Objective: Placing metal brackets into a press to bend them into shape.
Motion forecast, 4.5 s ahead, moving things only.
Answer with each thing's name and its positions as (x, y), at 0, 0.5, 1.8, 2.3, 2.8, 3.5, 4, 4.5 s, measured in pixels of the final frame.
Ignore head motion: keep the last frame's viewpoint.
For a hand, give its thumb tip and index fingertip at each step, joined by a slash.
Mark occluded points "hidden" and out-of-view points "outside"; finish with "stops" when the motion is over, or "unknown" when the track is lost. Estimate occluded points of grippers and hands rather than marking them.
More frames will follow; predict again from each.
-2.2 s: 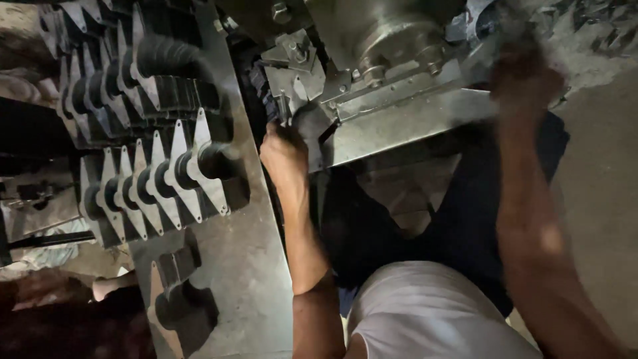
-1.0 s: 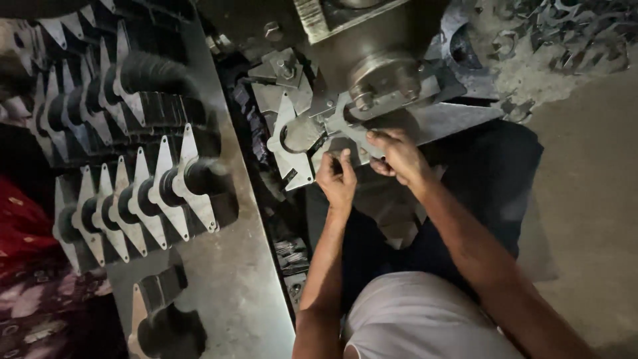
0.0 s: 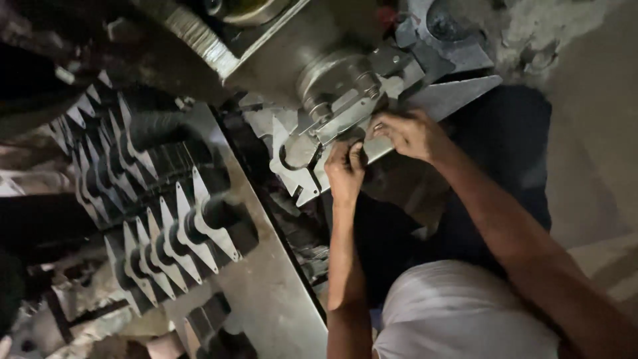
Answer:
metal bracket: (361, 120) (373, 109) (372, 117) (360, 108) hidden hidden hidden hidden
metal bracket: (278, 162) (278, 162) (278, 162) (288, 155) (344, 169) (351, 154) (353, 146) (371, 110)
left hand: (356, 146)/(357, 142) (366, 148)/(362, 141) (344, 138)/(340, 139) (275, 165)/(279, 169) (327, 168)/(328, 178) (347, 177)/(335, 175) (329, 141)/(328, 141) (361, 150)/(361, 145)
right hand: (389, 133)/(374, 129) (380, 126)/(378, 96) (400, 108)/(398, 96) (402, 102)/(409, 102) (378, 174)/(371, 182) (384, 127)/(358, 154) (394, 128)/(373, 134) (393, 132)/(376, 132)

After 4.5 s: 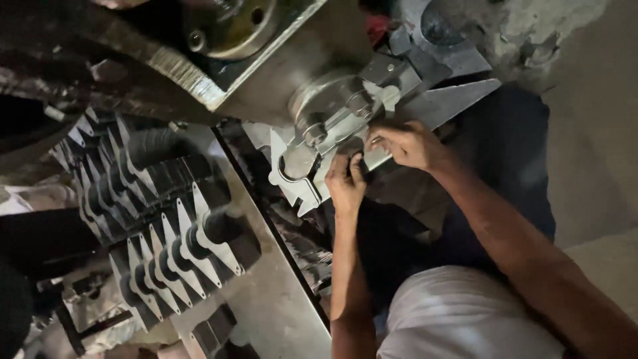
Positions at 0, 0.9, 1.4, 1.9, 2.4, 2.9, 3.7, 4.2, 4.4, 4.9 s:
metal bracket: (364, 118) (357, 114) (367, 124) (430, 98) hidden hidden hidden hidden hidden hidden
metal bracket: (278, 177) (278, 177) (278, 177) (278, 177) (284, 169) (303, 170) (312, 165) (313, 158) (326, 129) (335, 124)
left hand: (356, 157)/(355, 152) (351, 142)/(336, 130) (338, 155)/(337, 157) (326, 156)/(308, 154) (312, 165)/(309, 168) (314, 169)/(323, 183) (333, 182)/(311, 176) (308, 152)/(306, 149) (326, 159)/(326, 153) (340, 162)/(337, 160)
right hand: (386, 138)/(370, 139) (381, 132)/(385, 109) (394, 117)/(385, 108) (420, 111)/(427, 106) unknown

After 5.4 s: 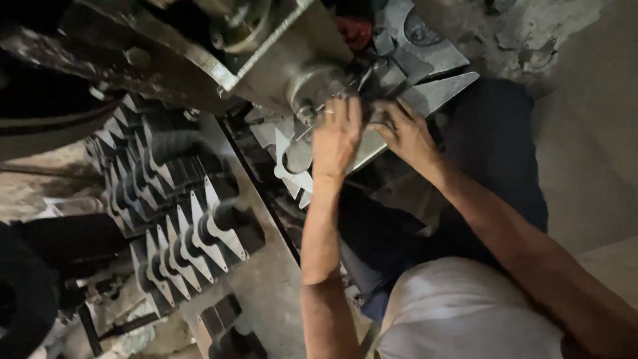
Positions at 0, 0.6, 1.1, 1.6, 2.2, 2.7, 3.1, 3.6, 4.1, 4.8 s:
metal bracket: (361, 92) (344, 121) (347, 133) (453, 69) hidden hidden hidden hidden hidden hidden
metal bracket: (282, 171) (282, 171) (282, 171) (291, 185) (335, 154) (333, 149) (341, 153) (354, 119) (366, 103) (343, 116)
left hand: (354, 120)/(353, 99) (334, 151)/(331, 152) (325, 157)/(314, 163) (286, 183)/(288, 191) (333, 165)/(338, 173) (344, 166)/(322, 156) (329, 151)/(330, 149) (343, 163)/(342, 163) (357, 142)/(360, 117) (330, 154)/(324, 152)
right hand: (373, 124)/(378, 102) (382, 117)/(381, 110) (377, 122)/(385, 108) (479, 52)/(465, 65) (361, 156)/(365, 168) (380, 137)/(362, 155) (377, 136)/(357, 138) (370, 140)/(361, 140) (380, 136)/(384, 117) (379, 121)/(371, 113)

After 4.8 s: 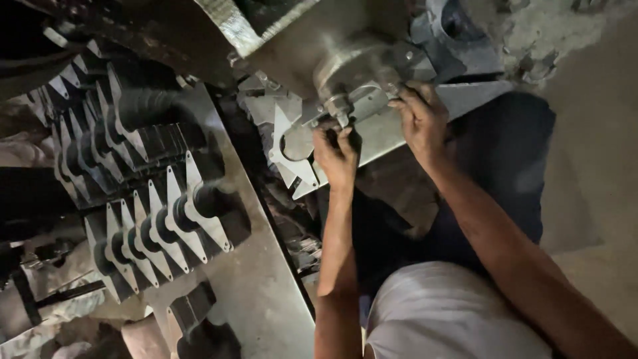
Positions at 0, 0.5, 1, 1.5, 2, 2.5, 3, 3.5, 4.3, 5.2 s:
metal bracket: (361, 90) (375, 97) (387, 90) hidden hidden hidden hidden hidden hidden hidden
metal bracket: (277, 155) (277, 155) (287, 148) (293, 141) (293, 144) (287, 151) (337, 127) (336, 123) (347, 116) (369, 113)
left hand: (339, 130)/(333, 127) (347, 126)/(340, 131) (281, 147)/(275, 163) (279, 142)/(281, 149) (295, 150)/(276, 160) (277, 154)/(262, 158) (336, 136)/(337, 144) (342, 147)/(339, 150) (323, 123)/(320, 119) (375, 148)/(372, 140)
right hand: (400, 102)/(394, 91) (406, 96)/(403, 92) (428, 77)/(432, 77) (381, 160)/(373, 167) (378, 162)/(375, 169) (374, 166)/(370, 170) (371, 142)/(366, 156) (364, 130)/(362, 148) (397, 102)/(376, 87) (377, 134)/(380, 108)

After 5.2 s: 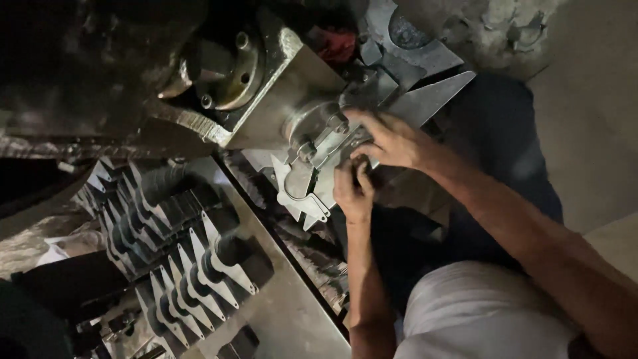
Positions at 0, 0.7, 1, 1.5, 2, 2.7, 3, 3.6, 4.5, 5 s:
metal bracket: (344, 135) (331, 127) (339, 128) (343, 118) (345, 124) (434, 22) hidden hidden hidden hidden
metal bracket: (285, 196) (285, 196) (285, 196) (285, 196) (285, 196) (282, 185) (331, 178) (321, 159) (329, 141) (335, 121)
left hand: (360, 164)/(354, 157) (330, 155)/(307, 152) (343, 162)/(330, 163) (324, 159)/(326, 158) (323, 157)/(323, 158) (274, 194)/(277, 202) (319, 186)/(312, 188) (333, 172)/(333, 179) (318, 156)/(312, 144) (338, 160)/(337, 164)
right hand: (356, 152)/(351, 129) (363, 137)/(357, 116) (374, 123)/(367, 113) (378, 114)/(365, 108) (371, 114)/(363, 110) (429, 56)/(439, 53) (367, 174)/(365, 183) (345, 156)/(347, 168) (359, 114)/(339, 115) (363, 142)/(345, 145)

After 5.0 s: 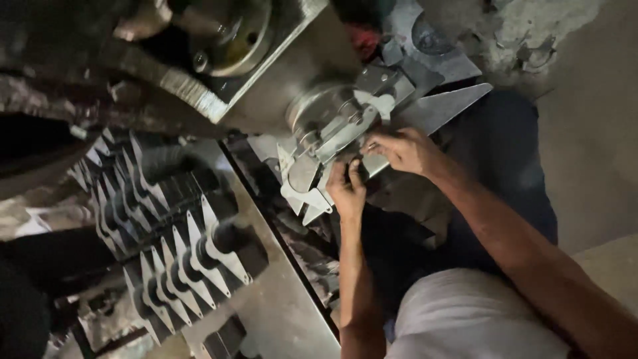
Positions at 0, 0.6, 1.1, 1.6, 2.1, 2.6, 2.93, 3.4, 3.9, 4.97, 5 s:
metal bracket: (359, 120) (362, 114) (344, 122) (363, 129) (356, 122) hidden hidden hidden hidden hidden hidden
metal bracket: (289, 189) (289, 189) (289, 189) (289, 189) (294, 177) (332, 180) (338, 158) (330, 155) (340, 146) (364, 130) (365, 130)
left hand: (354, 159)/(353, 162) (364, 141)/(364, 119) (348, 157)/(324, 146) (340, 155)/(333, 153) (293, 179)/(278, 184) (322, 177)/(315, 181) (330, 164)/(338, 177) (340, 180)/(341, 186) (353, 165)/(335, 155) (366, 163)/(365, 157) (367, 165)/(364, 157)
right hand: (383, 144)/(366, 144) (384, 126)/(385, 110) (386, 136)/(377, 121) (390, 123)/(390, 122) (380, 122)/(390, 114) (434, 135)/(435, 134) (367, 164)/(362, 173) (360, 159)/(360, 169) (385, 138)/(376, 154) (372, 149)/(368, 141) (372, 149)/(370, 133)

